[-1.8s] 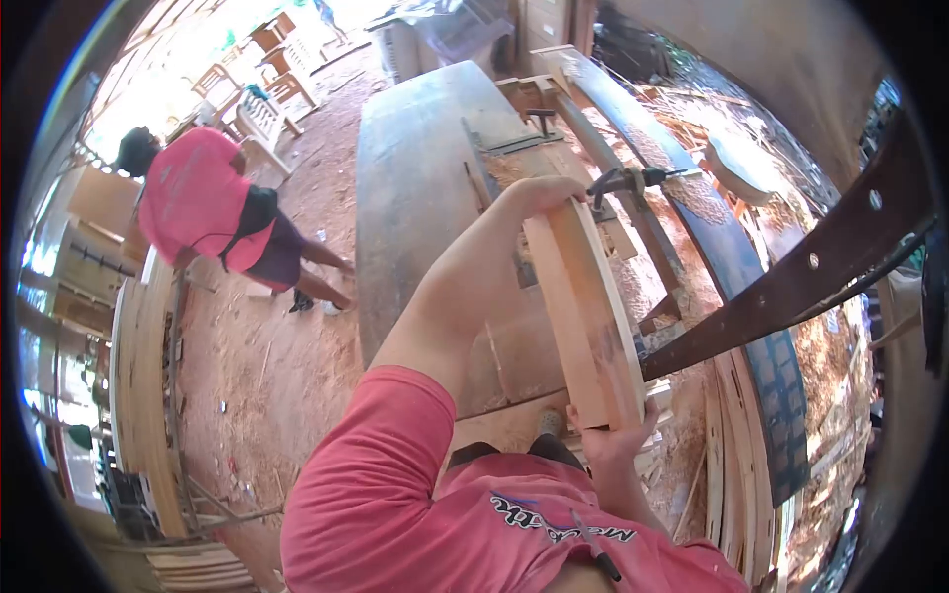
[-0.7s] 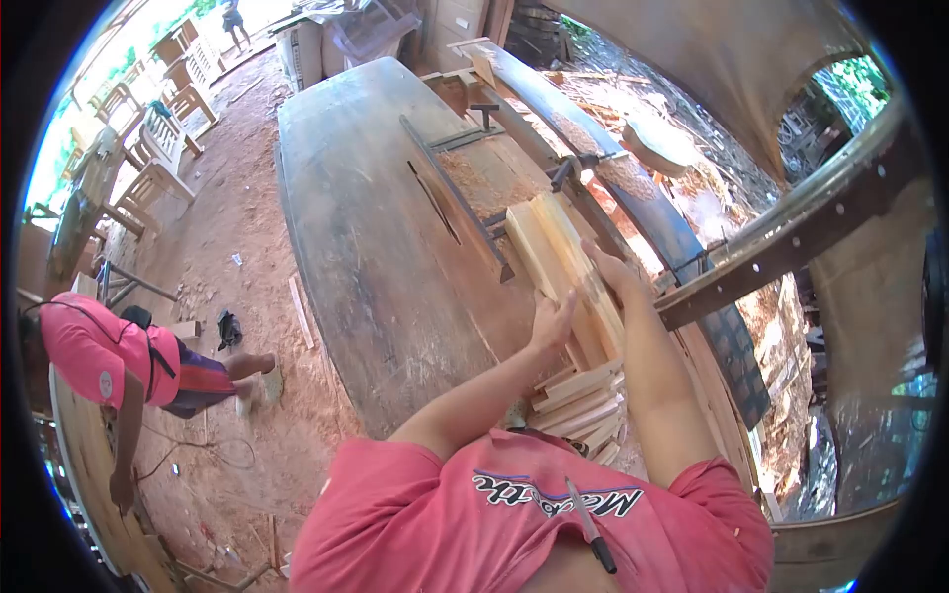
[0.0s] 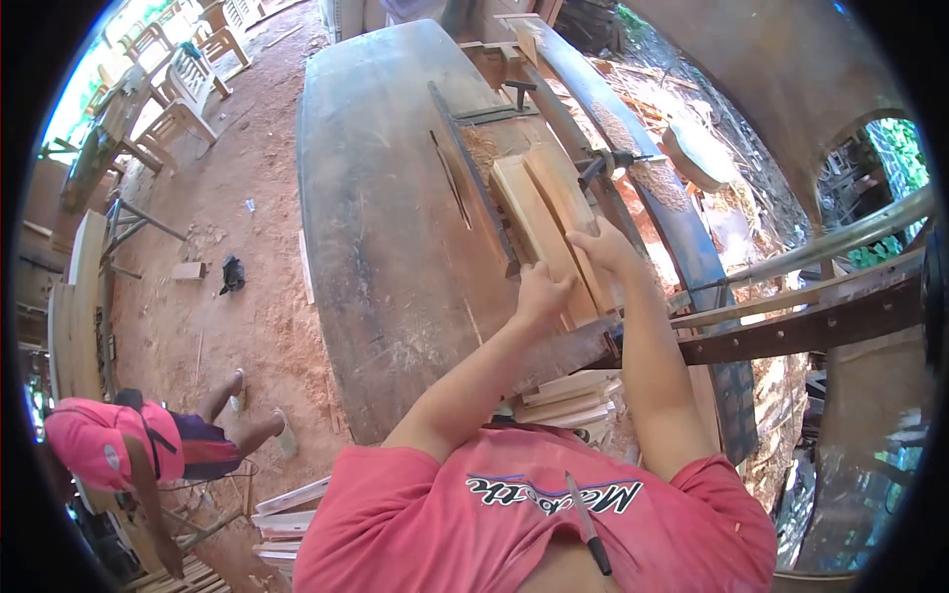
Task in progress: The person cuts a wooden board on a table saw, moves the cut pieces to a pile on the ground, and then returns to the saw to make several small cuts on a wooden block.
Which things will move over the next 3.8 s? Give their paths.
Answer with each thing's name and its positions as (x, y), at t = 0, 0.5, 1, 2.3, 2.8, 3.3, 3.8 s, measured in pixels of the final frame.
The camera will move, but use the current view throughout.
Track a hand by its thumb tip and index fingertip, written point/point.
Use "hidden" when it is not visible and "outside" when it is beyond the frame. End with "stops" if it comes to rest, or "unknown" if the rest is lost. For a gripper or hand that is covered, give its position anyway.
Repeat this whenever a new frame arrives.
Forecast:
pale wooden block: (540, 234) (525, 307) (481, 330) (495, 270) (495, 269) (494, 266) (490, 261)
left hand: (573, 276)/(550, 260) (536, 363)/(525, 353) (502, 345)/(483, 359) (510, 299)/(504, 308) (511, 301)/(507, 304) (509, 294)/(505, 298) unknown
right hand: (571, 234)/(589, 222) (589, 273)/(613, 240) (516, 403)/(507, 352) (518, 355)/(527, 312) (518, 358)/(528, 314) (516, 349)/(524, 305) (514, 343)/(524, 299)

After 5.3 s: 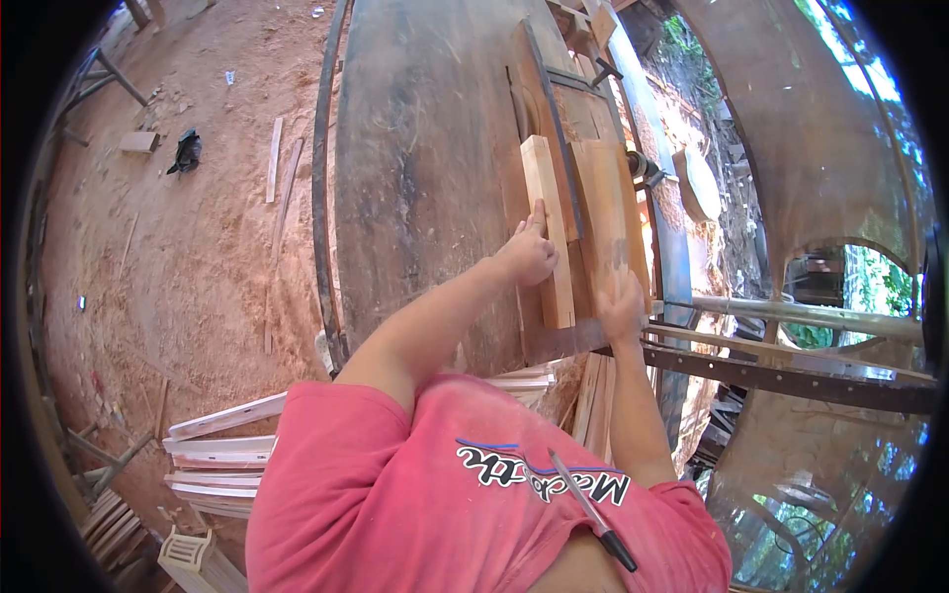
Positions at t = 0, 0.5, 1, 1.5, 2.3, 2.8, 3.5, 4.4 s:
pale wooden block: (549, 227) (549, 228) (553, 227) (586, 202) (603, 134) (602, 108) (599, 158) (589, 260)
left hand: (555, 255)/(545, 258) (556, 255)/(545, 259) (551, 252)/(542, 252) (571, 221)/(563, 225) (586, 167)/(580, 175) (591, 143)/(583, 151) (589, 190)/(578, 184) (594, 271)/(581, 277)
right hand: (602, 288)/(625, 271) (609, 283)/(642, 268) (554, 319)/(577, 280) (624, 260)/(636, 235) (665, 118)/(661, 121) (656, 68)/(654, 78) (663, 162)/(665, 158) (577, 359)/(603, 330)

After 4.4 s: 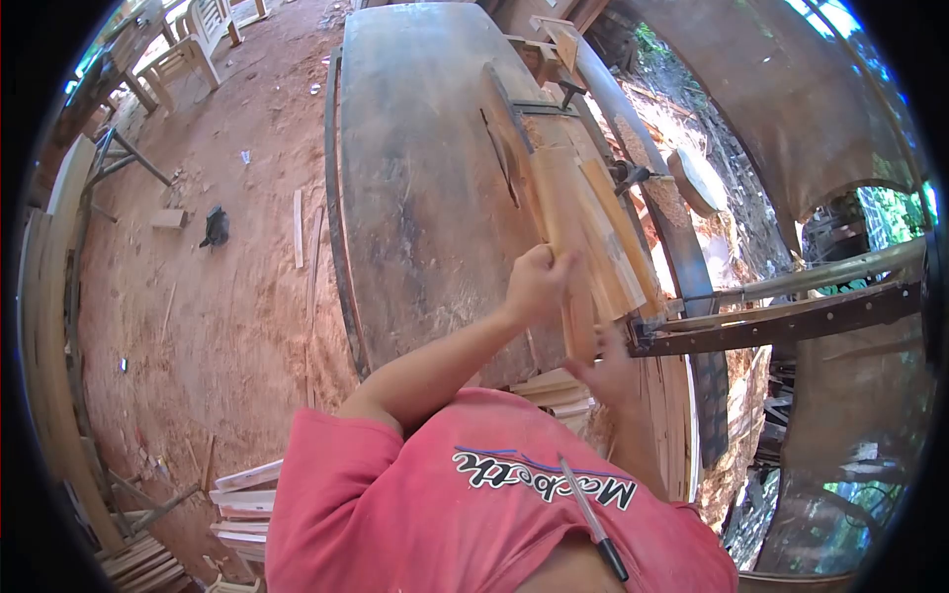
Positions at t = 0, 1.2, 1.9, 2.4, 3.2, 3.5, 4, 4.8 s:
pale wooden block: (568, 255) (538, 258) (529, 240) (527, 236) (528, 197) (528, 180) (523, 144) (515, 119)
left hand: (573, 263)/(566, 274) (558, 289)/(555, 291) (553, 268)/(550, 267) (549, 260)/(546, 267) (550, 228)/(548, 232) (551, 211)/(548, 216) (552, 184)/(554, 188) (546, 154)/(549, 162)
right hand: (581, 353)/(603, 322) (564, 346)/(570, 306) (556, 323)/(564, 283) (555, 318)/(563, 279) (599, 242)/(597, 215) (609, 198)/(601, 183) (604, 120)/(596, 128) (580, 64)/(588, 79)

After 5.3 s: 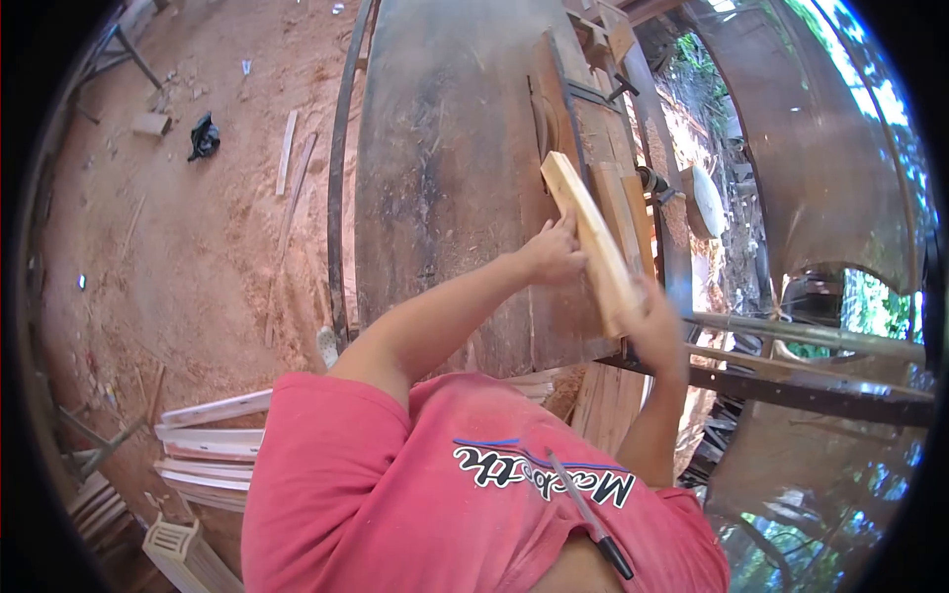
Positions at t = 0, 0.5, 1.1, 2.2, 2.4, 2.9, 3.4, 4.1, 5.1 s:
pale wooden block: (593, 240) (538, 269) (519, 278) (297, 306) (272, 317) (312, 379) (236, 388) stops
left hand: (583, 257)/(573, 252) (556, 311)/(542, 306) (546, 321)/(568, 300) (324, 391)/(317, 386) (273, 396)/(271, 391) (286, 400)/(292, 400) (253, 418)/(261, 423) (295, 362)/(298, 367) (437, 273)/(443, 279)
right hand: (622, 306)/(633, 279) (555, 377)/(568, 351) (586, 373)/(565, 368) (405, 335)/(403, 297) (411, 316)/(413, 285) (428, 310)/(428, 286) (429, 310)/(427, 287) (485, 332)/(482, 319) (584, 360)/(563, 345)

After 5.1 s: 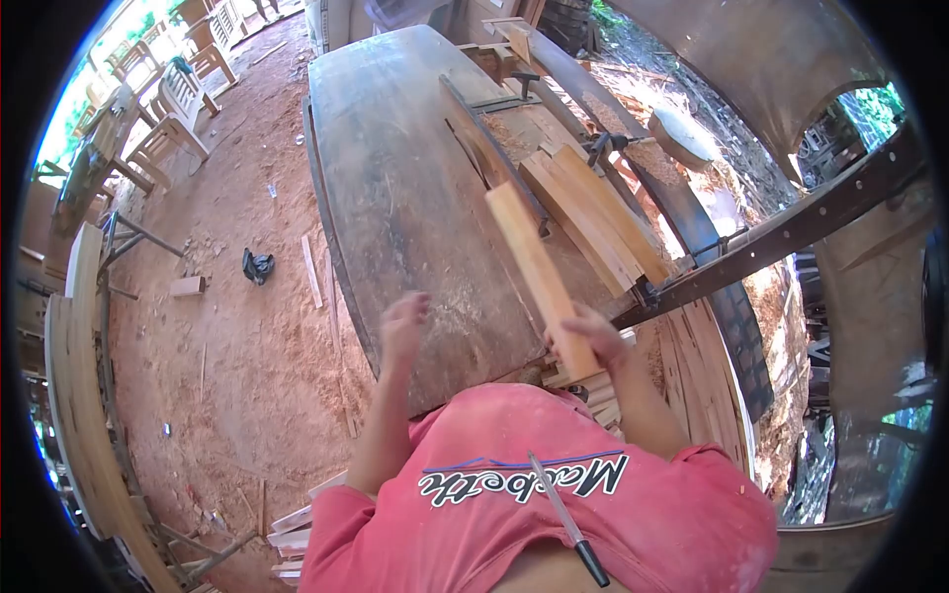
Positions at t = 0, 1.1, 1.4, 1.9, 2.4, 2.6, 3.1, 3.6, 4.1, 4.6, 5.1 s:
wooden block with dark stain: (541, 279) (532, 248) (528, 237) (523, 227) (521, 224) (521, 224) (517, 201) (511, 162) (499, 130) (496, 118) (528, 219)
left hand: (413, 296)/(428, 302) (541, 258)/(534, 273) (538, 251)/(535, 263) (534, 242)/(534, 251) (532, 237)/(532, 246) (531, 236)/(531, 245) (519, 221)/(523, 228) (514, 190)/(519, 198) (504, 161)/(517, 170) (501, 156)/(512, 161) (524, 244)/(524, 247)
right hand: (565, 314)/(550, 312) (563, 323)/(565, 282) (559, 312)/(560, 271) (552, 300)/(555, 261) (549, 295)/(552, 256) (549, 293)/(552, 254) (556, 249)/(559, 219) (544, 147)/(548, 142) (515, 80)/(526, 88) (499, 61)/(518, 71) (562, 270)/(573, 243)

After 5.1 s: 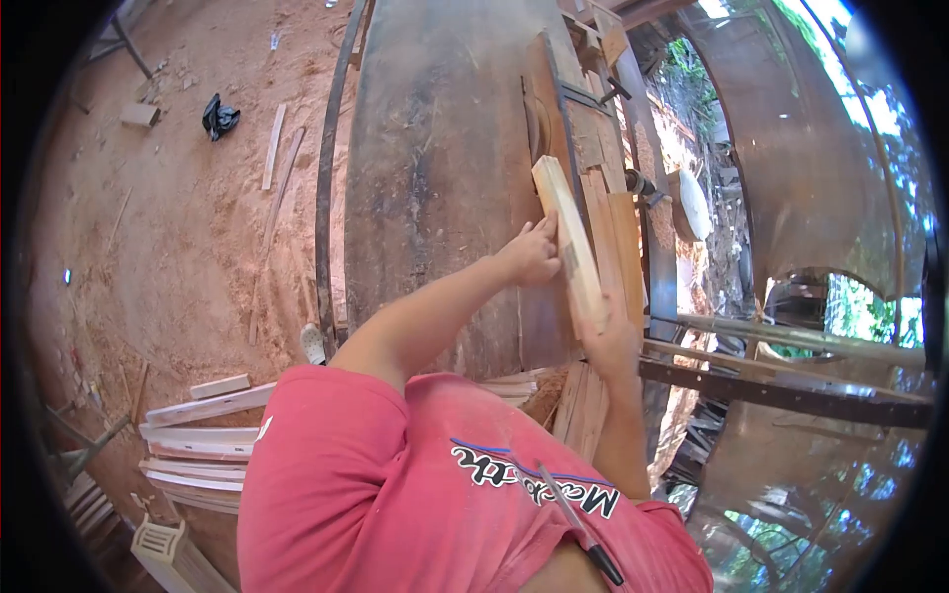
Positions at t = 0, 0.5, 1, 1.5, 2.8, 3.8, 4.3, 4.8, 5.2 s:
wooden block with dark stain: (572, 243) (634, 287) (557, 265) (554, 256) (570, 227) (606, 147) (602, 153) (554, 268) (471, 281)
left hand: (553, 263)/(546, 260) (628, 304)/(618, 291) (561, 284)/(541, 281) (560, 279)/(549, 281) (563, 236)/(556, 237) (588, 174)/(583, 183) (586, 181)/(581, 180) (544, 285)/(527, 286) (484, 306)/(467, 296)
right hand: (586, 315)/(604, 294) (621, 371)/(637, 345) (556, 344)/(577, 325) (551, 350)/(569, 312) (588, 304)/(598, 271) (668, 118)/(665, 130) (666, 133)/(670, 149) (550, 352)/(569, 327) (494, 378)/(499, 350)

